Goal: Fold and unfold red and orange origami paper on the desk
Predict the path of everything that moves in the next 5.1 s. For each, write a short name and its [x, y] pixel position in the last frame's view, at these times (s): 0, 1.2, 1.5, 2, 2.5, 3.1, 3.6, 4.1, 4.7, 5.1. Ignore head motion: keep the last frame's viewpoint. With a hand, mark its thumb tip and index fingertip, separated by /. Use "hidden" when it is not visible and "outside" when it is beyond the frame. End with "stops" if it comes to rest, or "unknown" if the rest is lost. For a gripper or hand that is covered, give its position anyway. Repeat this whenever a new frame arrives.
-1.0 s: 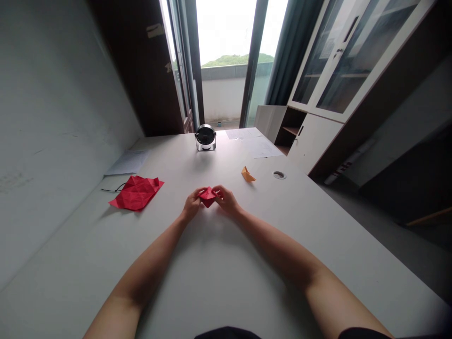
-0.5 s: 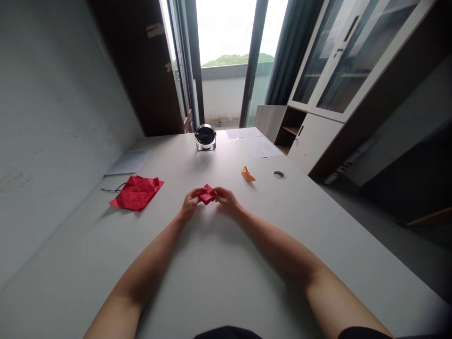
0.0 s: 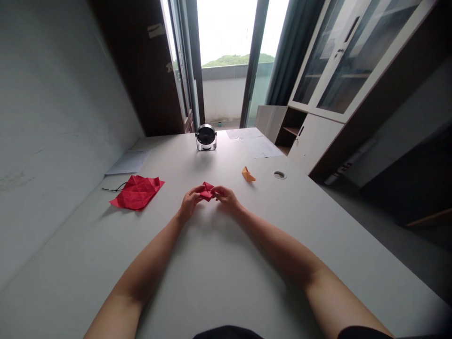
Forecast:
left hand: [201, 196]/[205, 187] [206, 194]/[207, 189] [207, 195]/[210, 195] [205, 193]/[207, 196] [205, 193]/[205, 194] [200, 191]/[201, 191] [204, 195]/[205, 193] stops

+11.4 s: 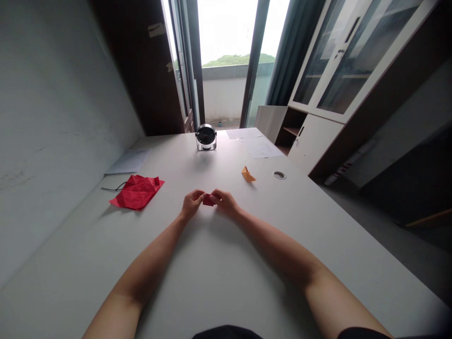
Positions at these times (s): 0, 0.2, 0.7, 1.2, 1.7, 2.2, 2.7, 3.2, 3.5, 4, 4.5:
left hand: [205, 195]/[206, 196] [206, 196]/[206, 197] [206, 196]/[206, 196] [208, 197]/[208, 198] [206, 197]/[207, 199] [197, 190]/[198, 191] [195, 190]/[196, 191] [195, 189]/[194, 190] [201, 192]/[201, 188] [199, 191]/[198, 192] [197, 196]/[201, 192]

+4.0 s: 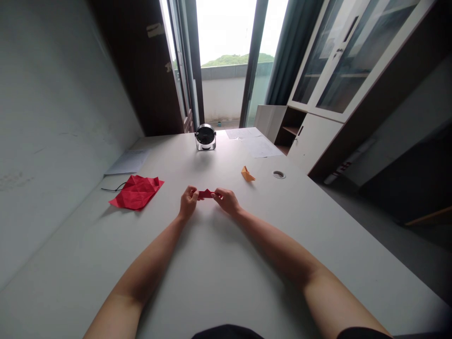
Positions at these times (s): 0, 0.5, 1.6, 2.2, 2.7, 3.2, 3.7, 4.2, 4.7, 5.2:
red origami paper boat: [206, 194] [206, 196] [208, 198] [208, 196] [208, 196] [208, 193] [207, 192] [207, 191] [218, 184] [246, 175]
left hand: [198, 191]/[198, 192] [197, 196]/[201, 191] [207, 200]/[207, 202] [205, 197]/[206, 199] [204, 197]/[204, 196] [201, 194]/[203, 193] [198, 194]/[200, 193] stops
right hand: [213, 195]/[216, 198] [213, 195]/[215, 198] [209, 200]/[211, 201] [210, 197]/[211, 199] [213, 197]/[213, 199] [215, 196]/[218, 199] [217, 196]/[220, 198] [218, 193]/[218, 195] [230, 186]/[231, 188] [250, 182]/[251, 179]

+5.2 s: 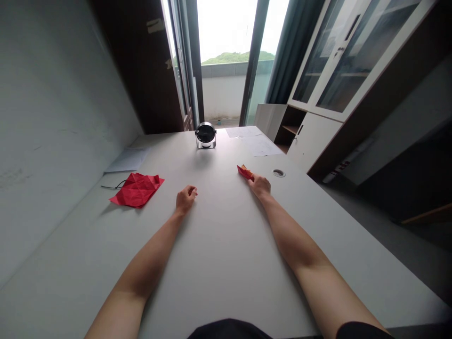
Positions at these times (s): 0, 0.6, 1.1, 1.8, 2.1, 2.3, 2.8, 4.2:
red origami paper boat: [246, 173] [258, 171] stops
creased red paper sheet: [141, 188] [141, 188] [141, 188] [142, 185] [142, 184] [164, 172] [208, 191] [209, 191]
orange origami paper boat: [246, 169] [261, 172] stops
left hand: [196, 190]/[197, 191] [196, 190]/[197, 191] [183, 186]/[184, 185] [153, 192]/[146, 185] [149, 187]/[149, 182] [168, 184]/[170, 177] [209, 202]/[211, 203] [188, 202]/[196, 192]
right hand: [250, 180]/[251, 177] [260, 178]/[262, 178] [256, 175]/[257, 174] [248, 178]/[247, 178] [247, 178]/[247, 179] [245, 178]/[244, 179] [231, 182]/[229, 183] [231, 197]/[225, 193]

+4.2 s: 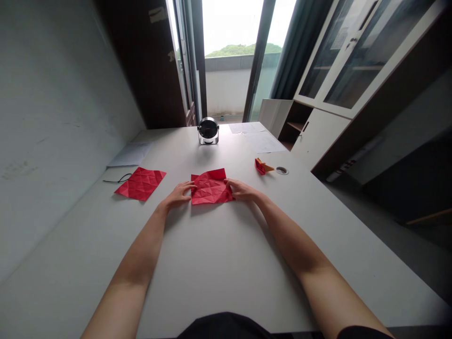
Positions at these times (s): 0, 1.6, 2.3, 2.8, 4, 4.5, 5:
left hand: [189, 198]/[197, 188] [196, 189]/[199, 194] [195, 190]/[194, 182] [205, 194]/[208, 188] [203, 198]/[206, 186] [198, 196]/[206, 191] [202, 194]/[205, 193]

